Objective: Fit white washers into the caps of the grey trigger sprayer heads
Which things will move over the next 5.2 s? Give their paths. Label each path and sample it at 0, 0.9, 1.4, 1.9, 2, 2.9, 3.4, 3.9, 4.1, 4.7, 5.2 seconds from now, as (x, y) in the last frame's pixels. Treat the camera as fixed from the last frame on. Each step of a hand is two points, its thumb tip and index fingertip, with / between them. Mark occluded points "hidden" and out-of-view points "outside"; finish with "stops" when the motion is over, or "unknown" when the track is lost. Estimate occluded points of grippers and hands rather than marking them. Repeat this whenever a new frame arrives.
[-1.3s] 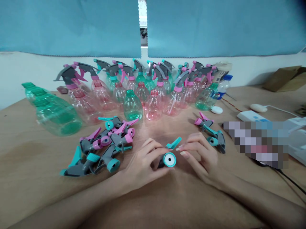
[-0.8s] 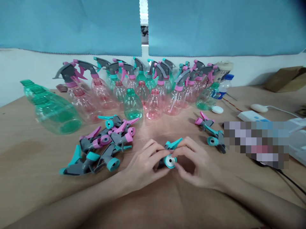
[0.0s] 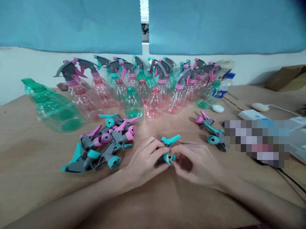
grey sprayer head with teal trigger and cap: (167, 153) (165, 150) (166, 151) (165, 150) (166, 151) (167, 152) (198, 128) (207, 127) stops
grey sprayer head with pink trigger and cap: (122, 136) (122, 136) (122, 136) (122, 136) (122, 136) (122, 136) (122, 136) (122, 136) (122, 136) (125, 134) (141, 144)
white ring washer: (170, 158) (168, 154) (169, 155) (169, 154) (170, 155) (169, 158) (194, 131) hidden hidden hidden hidden
left hand: (170, 161)/(170, 154) (171, 160)/(172, 150) (172, 162)/(172, 150) (175, 163)/(171, 151) (174, 163)/(171, 153) (173, 165)/(171, 154) (164, 154)/(166, 144) (161, 156)/(165, 150) (161, 158)/(166, 153) (132, 139)/(130, 130) (143, 145)/(144, 136)
right hand: (177, 162)/(172, 159) (173, 156)/(172, 157) (172, 168)/(170, 161) (172, 159)/(170, 155) (171, 161)/(170, 158) (166, 170)/(168, 147) (192, 133)/(192, 129) (179, 140)/(182, 130) (177, 142)/(180, 132) (175, 147)/(176, 139) (177, 150)/(174, 148)

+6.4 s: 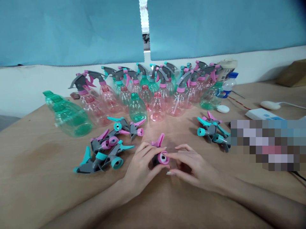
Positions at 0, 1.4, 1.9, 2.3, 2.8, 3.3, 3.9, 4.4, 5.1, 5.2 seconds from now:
white ring washer: (163, 158) (165, 161) (167, 164) (169, 166) (170, 160) (171, 155) (177, 151) (181, 151) (171, 162) (171, 162)
left hand: (168, 164)/(167, 151) (168, 166)/(169, 156) (170, 168)/(171, 160) (171, 170)/(170, 164) (171, 172)/(171, 162) (164, 159)/(165, 149) (164, 159)/(166, 149) (164, 161)/(165, 149) (165, 164)/(167, 154) (165, 165)/(167, 154)
right hand: (170, 172)/(164, 159) (171, 176)/(166, 161) (170, 177)/(169, 168) (168, 176)/(170, 170) (173, 166)/(169, 171) (176, 162)/(174, 163) (178, 154)/(179, 152) (181, 153)/(175, 157) (170, 166)/(178, 170) (169, 166)/(178, 170)

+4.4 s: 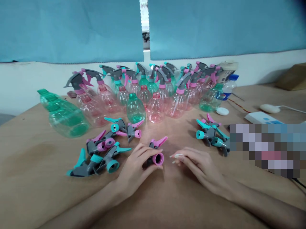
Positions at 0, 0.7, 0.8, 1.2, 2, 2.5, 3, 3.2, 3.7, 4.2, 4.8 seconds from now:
grey sprayer head with pink trigger and cap: (156, 155) (156, 161) (157, 162) (160, 166) (159, 166) (158, 167) (158, 167) (157, 166) (161, 164) (161, 165) (159, 171)
white ring washer: (179, 156) (169, 167) (168, 166) (166, 169) (164, 167) (165, 168) (165, 168) (165, 168) (165, 167) (164, 166) (165, 169)
left hand: (161, 165)/(163, 153) (163, 168)/(165, 158) (163, 169)/(165, 158) (167, 174)/(170, 161) (168, 177)/(169, 161) (169, 178)/(169, 163) (170, 177)/(169, 163) (170, 175)/(169, 162) (168, 177)/(169, 161) (168, 177)/(169, 160) (169, 180)/(170, 162)
right hand: (179, 158)/(173, 161) (168, 171)/(176, 175) (167, 171)/(176, 174) (165, 174)/(176, 174) (172, 172)/(170, 170) (171, 174)/(169, 172) (169, 172)/(167, 170) (167, 171)/(165, 168) (169, 176)/(169, 172) (169, 186)/(165, 173) (169, 181)/(168, 174)

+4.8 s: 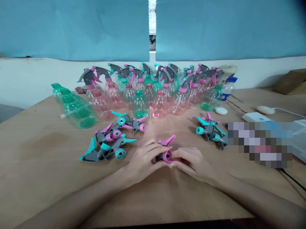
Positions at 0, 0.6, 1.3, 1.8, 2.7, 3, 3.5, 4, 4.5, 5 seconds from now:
grey sprayer head with pink trigger and cap: (164, 152) (162, 151) (191, 133) (189, 126) (195, 123) stops
grey sprayer head with pink trigger and cap: (137, 125) (137, 125) (137, 125) (137, 125) (158, 139) (159, 139) (158, 141) (158, 144) stops
white ring washer: (168, 156) (166, 154) (188, 135) (182, 125) hidden hidden hidden hidden hidden hidden
left hand: (171, 164)/(172, 150) (170, 161)/(169, 148) (164, 151)/(165, 143) (153, 143)/(155, 138) (156, 147)/(163, 136) (160, 147)/(163, 138) (161, 148)/(162, 141) (164, 152)/(165, 143) (165, 152)/(166, 141) (165, 153)/(164, 144)
right hand: (172, 164)/(170, 160) (167, 168)/(170, 150) (186, 138)/(184, 132) (185, 133)/(187, 124) (177, 138)/(182, 124) (172, 150)/(171, 143) (169, 163)/(165, 145) (169, 172)/(161, 148) (166, 169)/(161, 148) (167, 162)/(162, 149)

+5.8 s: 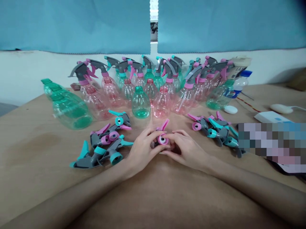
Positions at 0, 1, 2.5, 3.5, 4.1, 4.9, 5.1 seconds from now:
white ring washer: (163, 140) (165, 142) (171, 149) (171, 139) (174, 138) (173, 136) (172, 143)
left hand: (167, 145)/(166, 135) (169, 149)/(169, 137) (169, 151)/(170, 143) (169, 147)/(168, 137) (169, 146)/(167, 138) (168, 146)/(166, 139) (170, 149)/(168, 140)
right hand: (164, 153)/(162, 141) (166, 153)/(163, 142) (166, 155)/(173, 152) (175, 142)/(168, 142) (182, 139)/(169, 137) (177, 136)/(173, 136) (177, 144)/(175, 144)

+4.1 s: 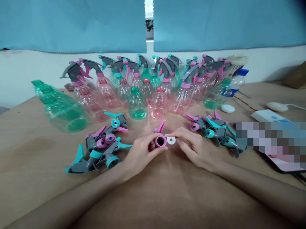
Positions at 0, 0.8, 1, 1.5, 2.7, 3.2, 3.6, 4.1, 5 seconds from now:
grey sprayer head with pink trigger and cap: (159, 139) (159, 140) (161, 141) (165, 148) (164, 146) (162, 146) (161, 146) (160, 144) (158, 143)
white ring washer: (171, 140) (171, 138) (170, 145) (167, 151) (166, 151) (165, 150) (164, 149) (163, 147) (161, 146)
left hand: (167, 148)/(165, 140) (166, 149)/(164, 141) (168, 151)/(165, 142) (172, 163)/(167, 153) (168, 157)/(167, 149) (165, 154)/(165, 145) (164, 154)/(163, 147) (164, 153)/(164, 145) (163, 151)/(162, 144)
right hand: (180, 141)/(167, 139) (175, 138)/(170, 138) (175, 146)/(172, 147) (172, 153)/(167, 151) (171, 156)/(168, 153) (170, 154)/(168, 151) (170, 154)/(167, 151) (168, 151)/(168, 149) (168, 153)/(165, 148)

